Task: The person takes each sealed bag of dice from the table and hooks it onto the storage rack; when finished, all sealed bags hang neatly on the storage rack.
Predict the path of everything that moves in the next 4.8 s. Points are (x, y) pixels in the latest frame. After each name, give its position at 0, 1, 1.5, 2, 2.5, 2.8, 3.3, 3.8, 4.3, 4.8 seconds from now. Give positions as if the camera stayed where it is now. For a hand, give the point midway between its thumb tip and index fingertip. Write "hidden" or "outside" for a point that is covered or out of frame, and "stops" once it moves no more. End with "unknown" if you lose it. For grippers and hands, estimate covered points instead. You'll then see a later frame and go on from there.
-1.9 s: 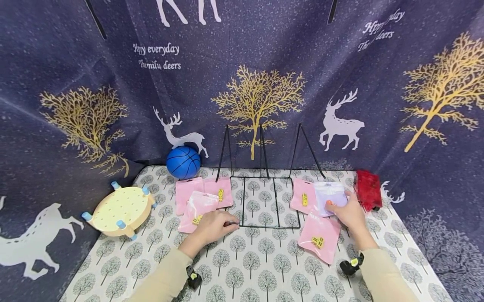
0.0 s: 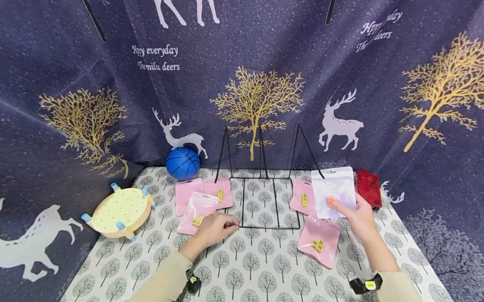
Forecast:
lavender bag of orange dice: (334, 193) (326, 198) (324, 197) (319, 190) (313, 176) (308, 167) (303, 156) (301, 150) (301, 148) (299, 146)
right hand: (336, 198) (327, 202) (324, 202) (321, 196) (316, 181) (312, 173) (306, 162) (303, 156) (306, 158) (318, 166)

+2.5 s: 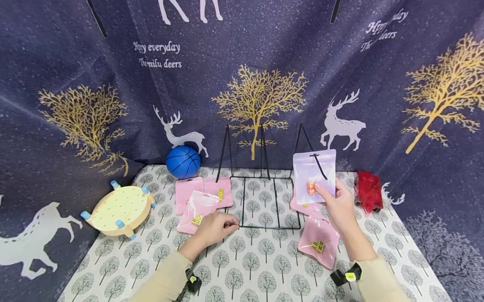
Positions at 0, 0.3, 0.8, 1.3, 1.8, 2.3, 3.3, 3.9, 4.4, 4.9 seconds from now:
lavender bag of orange dice: (315, 176) (310, 168) (305, 156) (303, 150) (303, 148) stops
pink bag of yellow dice: (303, 208) (303, 208) (303, 208) (303, 208) (303, 208) (303, 208) (303, 208) (303, 208) (306, 195) (307, 195)
right hand: (318, 182) (314, 173) (308, 162) (304, 156) (307, 158) (319, 166) (321, 192) (317, 195) (314, 195) (313, 194)

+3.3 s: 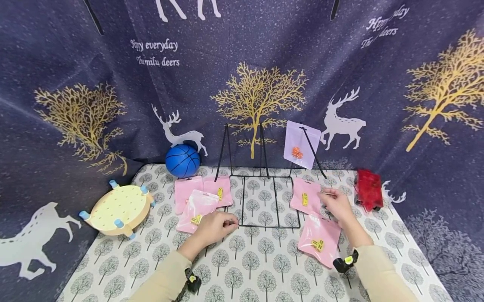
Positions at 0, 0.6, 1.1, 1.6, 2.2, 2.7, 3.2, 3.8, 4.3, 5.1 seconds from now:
pink bag of yellow dice: (306, 196) (306, 196) (305, 195) (306, 196) (308, 196) (312, 197) (318, 196) (320, 195) (329, 187) (338, 198)
right hand: (321, 191) (317, 194) (314, 194) (313, 192) (314, 193) (316, 195) (319, 198) (328, 196) (337, 193) (347, 206)

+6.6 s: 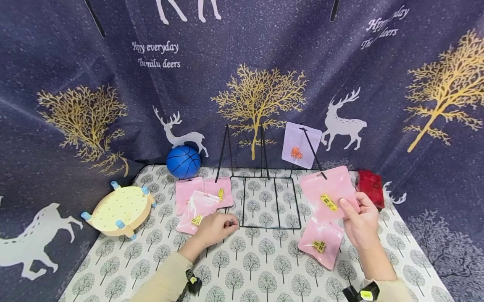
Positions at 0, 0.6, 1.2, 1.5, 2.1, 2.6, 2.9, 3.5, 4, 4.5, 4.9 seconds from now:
pink bag of yellow dice: (328, 195) (320, 187) (311, 173) (308, 166) (305, 158) stops
right hand: (345, 200) (332, 192) (321, 181) (317, 174) (314, 165) (315, 165) (320, 170) (330, 210) (341, 241) (326, 239) (325, 232)

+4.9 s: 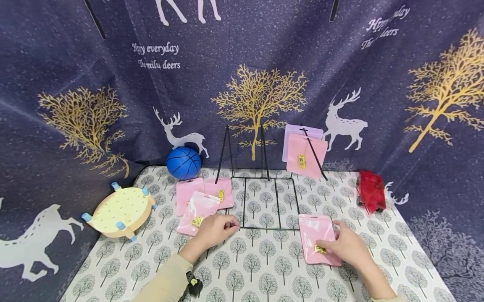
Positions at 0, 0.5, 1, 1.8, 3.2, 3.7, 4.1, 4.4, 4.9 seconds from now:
pink bag of yellow dice: (319, 240) (319, 240) (312, 245) (301, 239) (271, 203) (270, 203) (270, 202) (270, 198) (268, 182)
right hand: (326, 233) (325, 237) (321, 242) (314, 237) (289, 207) (287, 206) (287, 205) (287, 202) (282, 185)

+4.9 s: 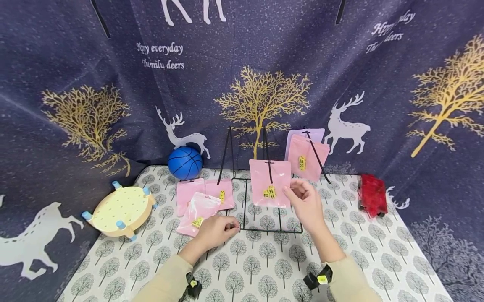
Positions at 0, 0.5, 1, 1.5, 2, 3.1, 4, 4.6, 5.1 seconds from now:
pink bag of yellow dice: (270, 184) (268, 165) (265, 154) (265, 152) stops
left hand: (238, 230) (238, 231) (238, 230) (238, 230) (238, 230) (239, 230) (200, 218) (192, 218) (191, 217)
right hand: (285, 187) (281, 167) (277, 156) (276, 154) (277, 162) (292, 199) (286, 234) stops

